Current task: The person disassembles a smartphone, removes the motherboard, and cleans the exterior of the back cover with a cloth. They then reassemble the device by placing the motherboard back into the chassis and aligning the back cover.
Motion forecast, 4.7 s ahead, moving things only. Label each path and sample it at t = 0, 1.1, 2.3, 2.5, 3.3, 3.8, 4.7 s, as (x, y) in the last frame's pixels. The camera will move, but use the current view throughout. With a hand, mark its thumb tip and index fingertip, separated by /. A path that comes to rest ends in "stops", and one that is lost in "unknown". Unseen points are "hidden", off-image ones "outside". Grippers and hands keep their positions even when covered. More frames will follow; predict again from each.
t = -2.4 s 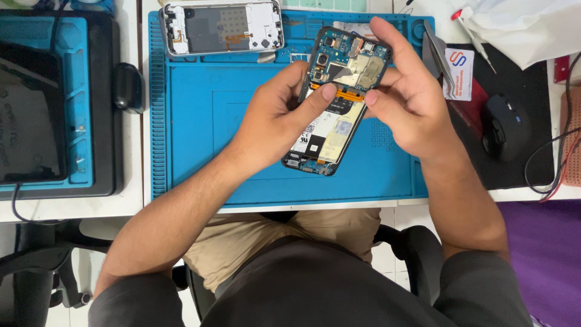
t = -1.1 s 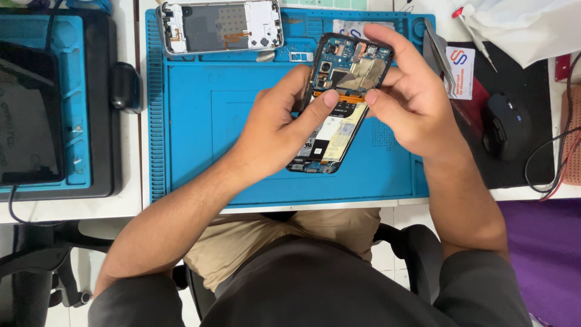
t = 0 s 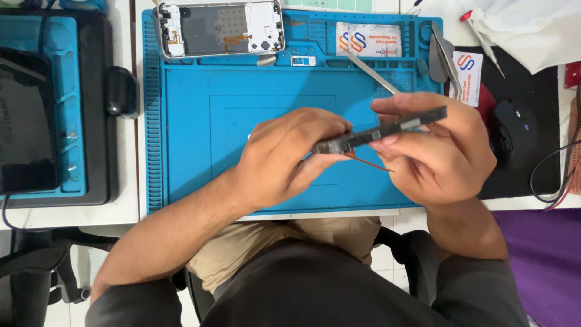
opened smartphone with exposed battery and motherboard: (379, 132) (381, 165) (367, 122) (367, 119) (359, 116) (360, 118) (346, 118)
left hand: (347, 160)/(337, 127) (346, 160)/(339, 140) (346, 154)/(342, 123) (344, 149)/(342, 114) (342, 135)/(336, 113) (342, 135)/(338, 114) (331, 109)/(319, 118)
right hand: (372, 130)/(391, 132) (385, 167)/(430, 135) (380, 134)/(401, 101) (379, 130)/(401, 94) (373, 123)/(390, 77) (373, 122)/(391, 74) (382, 120)/(383, 44)

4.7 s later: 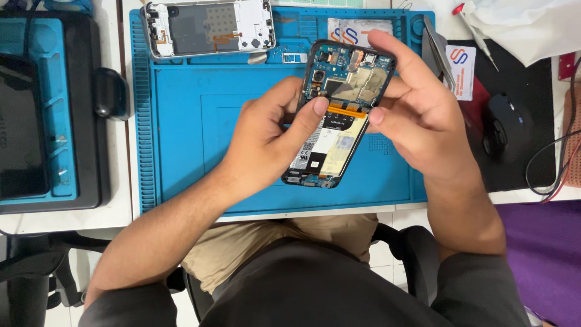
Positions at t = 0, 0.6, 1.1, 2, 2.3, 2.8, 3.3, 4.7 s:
opened smartphone with exposed battery and motherboard: (339, 114) (338, 115) (337, 113) (312, 77) (325, 109) (305, 113) stops
left hand: (323, 105)/(312, 116) (321, 105)/(310, 117) (321, 105)/(310, 118) (306, 92)/(303, 66) (295, 114)/(274, 33) (305, 99)/(288, 53) (304, 96)/(289, 58) (303, 93)/(289, 58)
right hand: (375, 115)/(374, 38) (372, 109)/(377, 35) (363, 104)/(368, 40) (306, 146)/(330, 59) (342, 159)/(309, 82) (344, 120)/(338, 115) (334, 118)/(337, 119) (334, 118)/(338, 119)

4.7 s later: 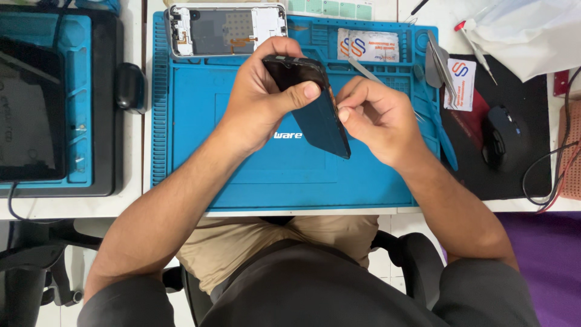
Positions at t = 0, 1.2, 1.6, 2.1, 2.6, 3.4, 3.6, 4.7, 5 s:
opened smartphone with exposed battery and motherboard: (313, 106) (312, 106) (313, 106) (316, 105) (330, 86) (330, 107) (331, 108) (342, 115) (347, 119)
left hand: (313, 88)/(302, 56) (313, 88)/(301, 57) (313, 86)/(302, 52) (306, 98)/(296, 57) (300, 71)/(312, 49) (292, 99)/(289, 76) (297, 139)/(292, 71) (288, 153)/(300, 103) (292, 155)/(304, 109)
right hand: (341, 114)/(345, 115) (341, 113)/(343, 114) (342, 112)/(345, 113) (329, 157)/(319, 70) (343, 116)/(363, 55) (366, 149)/(375, 66) (359, 150)/(369, 67) (390, 150)/(386, 77) (401, 154)/(397, 102)

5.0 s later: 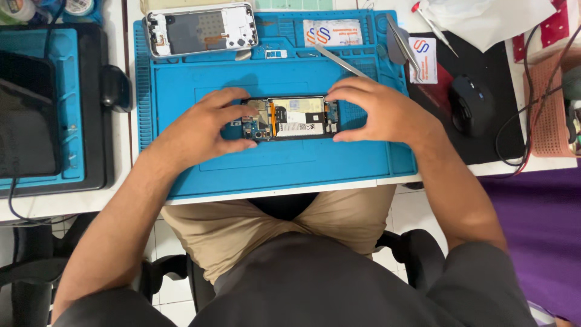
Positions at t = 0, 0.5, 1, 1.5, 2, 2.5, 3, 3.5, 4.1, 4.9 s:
opened smartphone with exposed battery and motherboard: (290, 118) (294, 120) (290, 120) (290, 123) (290, 122) (304, 86) (254, 69) outside (271, 17) (276, 16)
long straight metal tweezers: (346, 65) (346, 65) (346, 65) (346, 65) (346, 65) (346, 65) (347, 94) outside (446, 79) (452, 90)
left hand: (252, 149)/(257, 114) (258, 149)/(258, 115) (257, 153)/(261, 110) (259, 154)/(263, 111) (255, 152)/(257, 91) (323, 146)/(292, 90) (237, 93)/outside (272, 95)/outside (289, 116)/outside (293, 118)/outside
right hand: (336, 141)/(327, 102) (336, 144)/(329, 113) (338, 145)/(334, 113) (337, 147)/(333, 106) (321, 150)/(316, 84) (324, 144)/(385, 93) (352, 101)/(350, 73) outside (349, 109)/(371, 74) (341, 116)/(360, 89)

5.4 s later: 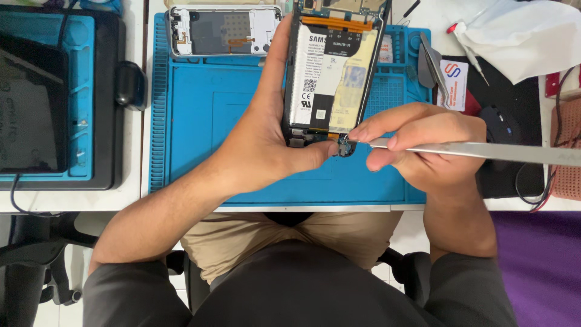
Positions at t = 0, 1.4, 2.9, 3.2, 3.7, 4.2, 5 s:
opened smartphone with exposed battery and motherboard: (334, 62) (335, 67) (334, 69) (334, 67) (333, 67) (333, 66) (318, 52)
long straight metal tweezers: (472, 150) (469, 154) (464, 148) (466, 147) (466, 147) (467, 147) (391, 93)
left hand: (332, 151)/(288, 12) (327, 145)/(294, 27) (325, 149)/(302, 39) (326, 148)/(304, 39) (327, 148)/(303, 38) (327, 148)/(304, 39) (330, 127)/(269, 30)
right hand: (373, 147)/(396, 136) (361, 152)/(385, 139) (357, 157)/(379, 141) (358, 154)/(379, 137) (361, 154)/(380, 137) (359, 153)/(378, 138) (343, 125)/(340, 101)

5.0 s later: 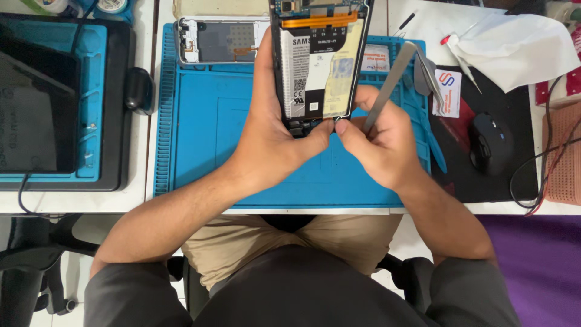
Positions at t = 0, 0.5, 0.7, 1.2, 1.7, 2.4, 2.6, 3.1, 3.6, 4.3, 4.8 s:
opened smartphone with exposed battery and motherboard: (318, 55) (325, 58) (322, 57) (323, 57) (319, 56) (318, 54) (320, 60) (328, 69) (327, 81) (306, 57) (297, 54)
long straight metal tweezers: (386, 94) (384, 91) (384, 89) (382, 88) (382, 90) (389, 90) (467, 73) (460, 102) (442, 79) (432, 38) (389, 48)
left hand: (329, 125)/(272, 34) (328, 126)/(275, 40) (327, 128)/(272, 39) (327, 128)/(274, 40) (327, 127)/(270, 38) (329, 129)/(274, 32) (327, 136)/(288, 36) (328, 143)/(299, 47) (327, 146)/(303, 58) (320, 131)/(271, 24) (320, 123)/(246, 24)
right hand: (342, 124)/(339, 102) (341, 123)/(339, 100) (342, 123)/(339, 100) (343, 124)/(339, 103) (343, 126)/(336, 101) (354, 127)/(346, 101) (426, 96)/(395, 101) (390, 134)/(407, 112) (373, 131)/(384, 117) (401, 69)/(391, 45) (349, 104)/(345, 67)

